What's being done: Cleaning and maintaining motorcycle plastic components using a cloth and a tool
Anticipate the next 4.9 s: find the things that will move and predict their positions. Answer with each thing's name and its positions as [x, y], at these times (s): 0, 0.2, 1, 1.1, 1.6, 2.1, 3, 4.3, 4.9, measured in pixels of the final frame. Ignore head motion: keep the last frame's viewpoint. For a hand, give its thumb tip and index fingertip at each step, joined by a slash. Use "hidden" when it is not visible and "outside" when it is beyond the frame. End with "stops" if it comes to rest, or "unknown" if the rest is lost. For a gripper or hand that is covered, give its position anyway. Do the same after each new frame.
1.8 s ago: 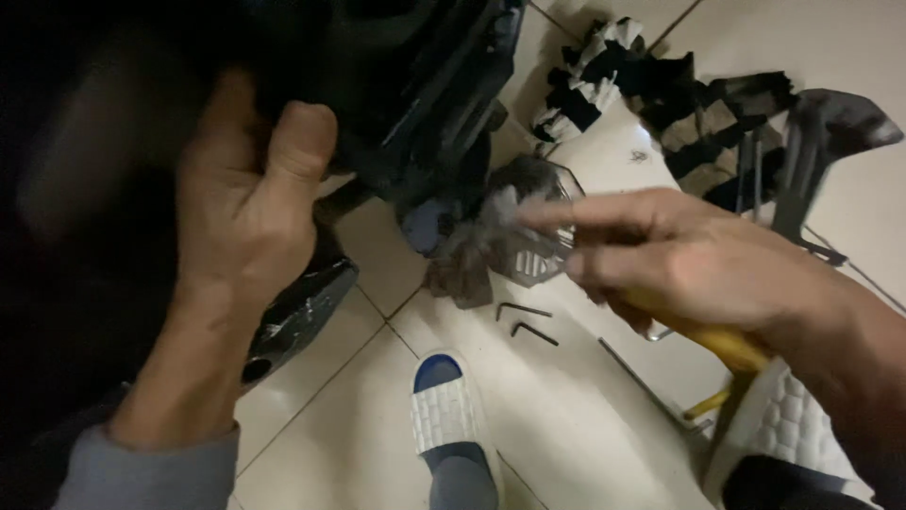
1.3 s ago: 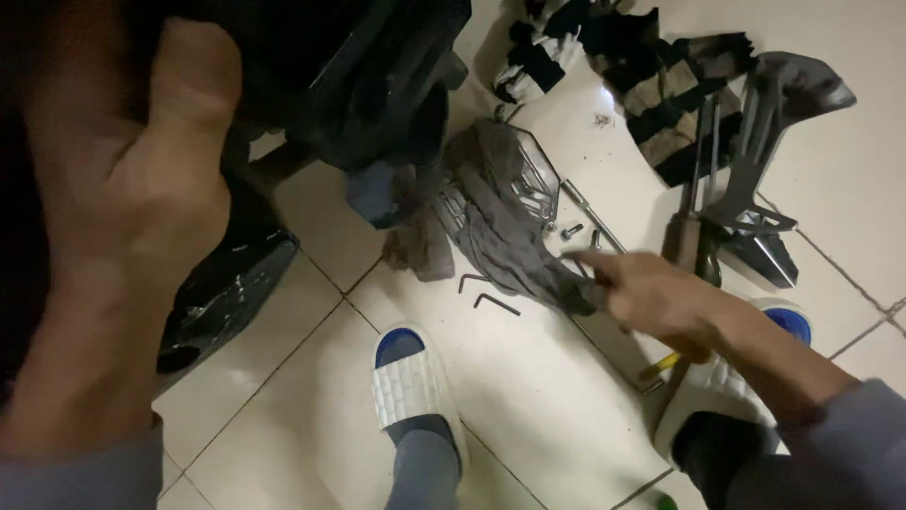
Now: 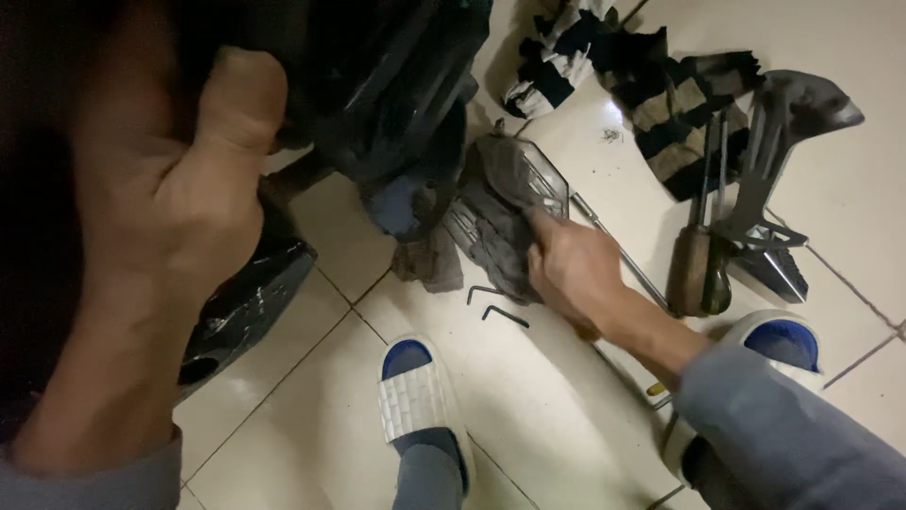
grey cleaning cloth: [500, 220] [505, 224] [507, 223] [509, 226] [542, 253] [498, 188] [456, 93] [419, 71] [428, 73]
yellow-handled tool: [586, 331] [597, 336] [604, 328] [606, 325] [624, 295] [585, 301] [702, 285] [635, 248] [671, 238]
left hand: [252, 54]/outside [258, 53]/outside [262, 61]/outside [267, 62]/[255, 10] [262, 59]/[259, 21] [269, 55]/[266, 61] [260, 60]/[259, 72] [266, 71]/[258, 41] [260, 71]/[261, 59]
right hand: [541, 249]/[530, 212] [548, 266]/[545, 193] [553, 249]/[546, 197] [553, 259]/[547, 203] [584, 283]/[588, 231] [550, 207]/[523, 183] [497, 115]/[473, 64] [468, 105]/[434, 119] [477, 127]/[435, 84]

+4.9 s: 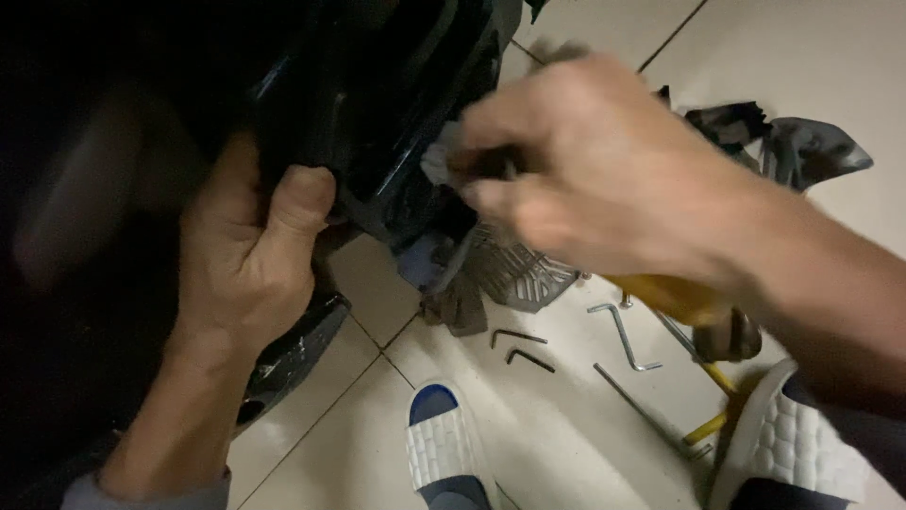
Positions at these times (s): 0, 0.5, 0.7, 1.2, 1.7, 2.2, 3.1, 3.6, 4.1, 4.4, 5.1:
grey cleaning cloth: [442, 159] [436, 193] [413, 204] [412, 207] [451, 193] [450, 193] [440, 218] [427, 233] [425, 235] [408, 234] [456, 270]
yellow-handled tool: [658, 293] [636, 338] [606, 352] [588, 355] [623, 394] [632, 401] [635, 426] [594, 407] [550, 360] [585, 421] [575, 343]
left hand: [309, 171]/[309, 156] [318, 176]/[307, 176] [319, 172]/[315, 122] [322, 176]/[324, 148] [314, 168]/[323, 145] [293, 158]/[309, 120] [307, 167]/[320, 148] [322, 171]/[327, 118] [320, 163]/[318, 182] [314, 164]/[323, 138] [309, 167]/[321, 142]
right hand: [483, 203]/[448, 168] [474, 217]/[457, 216] [435, 237]/[411, 230] [452, 209]/[434, 232] [481, 233]/[467, 222] [483, 232]/[467, 241] [468, 276]/[443, 257] [439, 264]/[417, 239] [431, 260]/[410, 238] [439, 264]/[417, 243] [466, 268]/[438, 245]

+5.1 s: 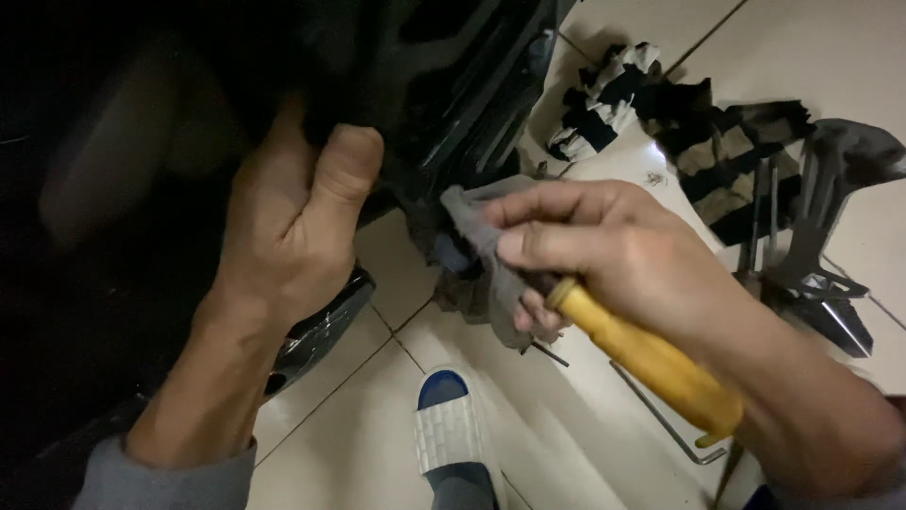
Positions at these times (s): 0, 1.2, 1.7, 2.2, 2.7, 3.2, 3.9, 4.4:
grey cleaning cloth: [493, 255] [451, 239] [458, 243] [474, 236] [508, 240] [518, 222] [459, 212] [467, 219]
yellow-handled tool: [616, 337] [556, 345] [566, 357] [577, 363] [603, 357] [604, 381] [558, 332] [567, 328]
left hand: [358, 135]/[364, 112] [371, 134]/[359, 122] [372, 142]/[371, 143] [378, 139]/[379, 109] [372, 139]/[372, 77] [372, 148]/[365, 70] [367, 148]/[364, 103] [378, 157]/[372, 103]
right hand: [505, 253]/[474, 228] [459, 220]/[449, 213] [467, 239]/[463, 235] [496, 236]/[472, 225] [535, 263]/[511, 223] [513, 260]/[530, 257] [477, 197]/[484, 180] [487, 209]/[500, 188]

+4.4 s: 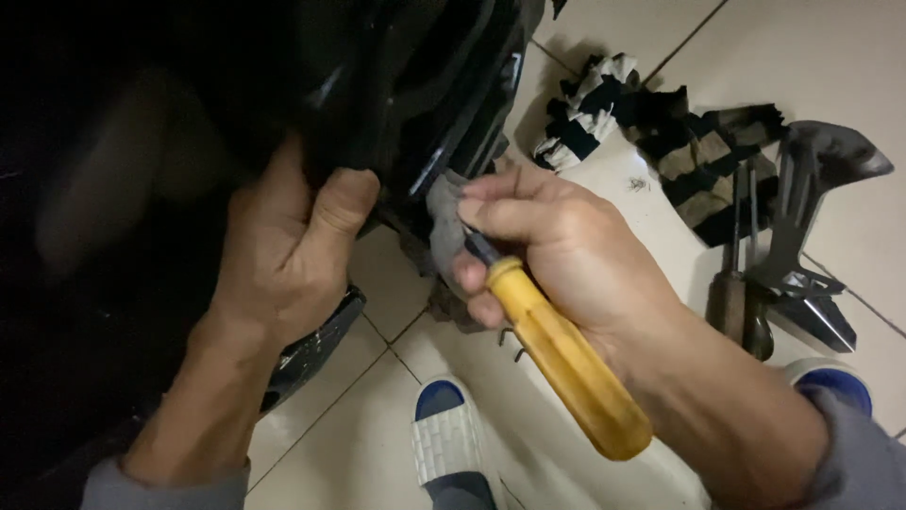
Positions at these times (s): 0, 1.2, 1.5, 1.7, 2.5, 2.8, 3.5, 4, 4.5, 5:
grey cleaning cloth: [447, 229] [500, 171] [497, 172] [492, 172] [490, 165] [534, 173] [516, 155] [509, 139] [519, 132] [497, 162]
yellow-handled tool: [546, 331] [700, 291] [712, 267] [678, 254] [711, 277] [713, 263] [689, 203] [699, 218] [721, 243] [698, 296]
left hand: [357, 174]/[353, 122] [358, 181]/[366, 144] [355, 189]/[365, 148] [364, 187]/[367, 152] [355, 186]/[359, 151] [352, 180]/[360, 134] [352, 183]/[360, 128] [353, 184]/[361, 146] [356, 179]/[370, 137] [354, 182]/[356, 167]
right hand: [465, 220]/[477, 199] [514, 167]/[477, 123] [518, 143]/[454, 117] [501, 138]/[447, 125] [495, 176]/[449, 158] [544, 146]/[503, 111] [505, 120]/[472, 101] [528, 111]/[474, 94] [565, 111]/[517, 92] [515, 157]/[477, 136]

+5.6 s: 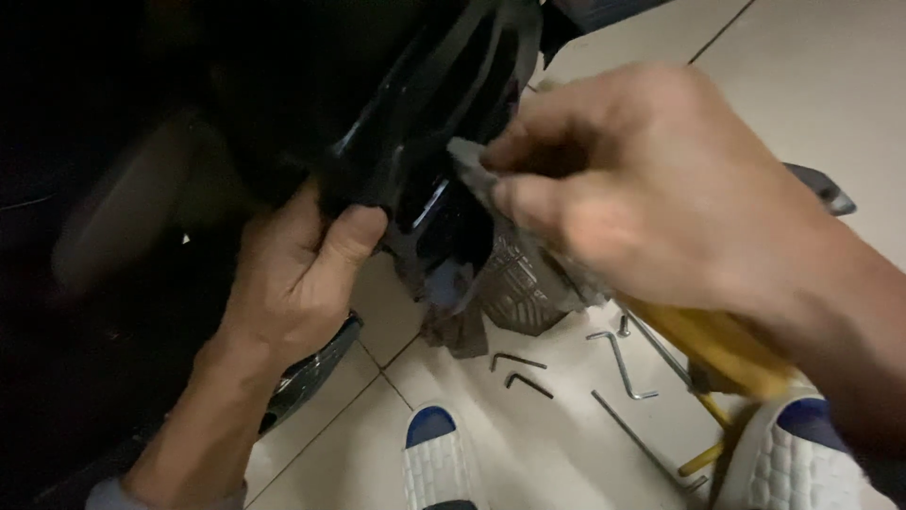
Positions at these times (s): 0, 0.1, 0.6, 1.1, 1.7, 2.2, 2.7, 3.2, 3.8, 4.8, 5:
grey cleaning cloth: [495, 205] [515, 220] [472, 225] [436, 193] [446, 251] [453, 237] [470, 264] [452, 241] [446, 223] [424, 209] [463, 254]
yellow-handled tool: [679, 330] [660, 288] [669, 371] [647, 362] [648, 407] [625, 337] [613, 315] [622, 327] [677, 402] [676, 376] [627, 337]
left hand: [366, 212]/[375, 169] [371, 213]/[378, 181] [370, 217]/[365, 228] [371, 217]/[381, 192] [371, 213]/[374, 199] [371, 216]/[374, 205] [370, 215]/[372, 209] [369, 220]/[374, 191] [365, 208]/[372, 174] [371, 219]/[368, 204] [366, 214]/[372, 178]
right hand: [512, 205]/[482, 186] [491, 173]/[468, 142] [476, 229]/[470, 246] [480, 201]/[453, 219] [452, 275]/[433, 282] [462, 242]/[459, 255] [453, 239]/[459, 241] [453, 246]/[447, 251] [482, 254]/[460, 246] [460, 231]/[442, 259] [459, 238]/[457, 265]

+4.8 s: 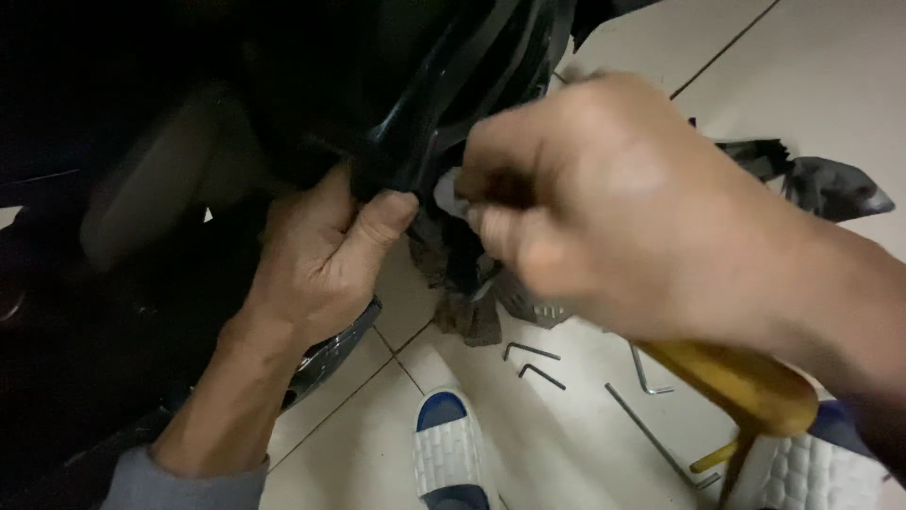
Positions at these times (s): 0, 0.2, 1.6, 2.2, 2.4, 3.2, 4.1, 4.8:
grey cleaning cloth: [452, 194] [490, 241] [499, 239] [597, 199] [625, 133] [525, 123] [521, 128] [536, 162]
yellow-handled tool: [708, 371] [658, 330] [738, 378] [672, 311] [664, 183] [791, 203] [847, 226] hidden
left hand: [396, 203]/[391, 189] [392, 198]/[397, 163] [405, 210]/[398, 213] [317, 183]/[327, 206] [299, 193]/[284, 229] [377, 205]/[391, 178] [378, 198]/[376, 224] [406, 200]/[408, 198]
right hand: [488, 217]/[467, 246] [487, 224]/[483, 252] [521, 261]/[525, 283] [624, 237]/[579, 185] [641, 204]/[598, 129] [577, 169]/[528, 128] [593, 213]/[513, 132] [651, 214]/[506, 131]

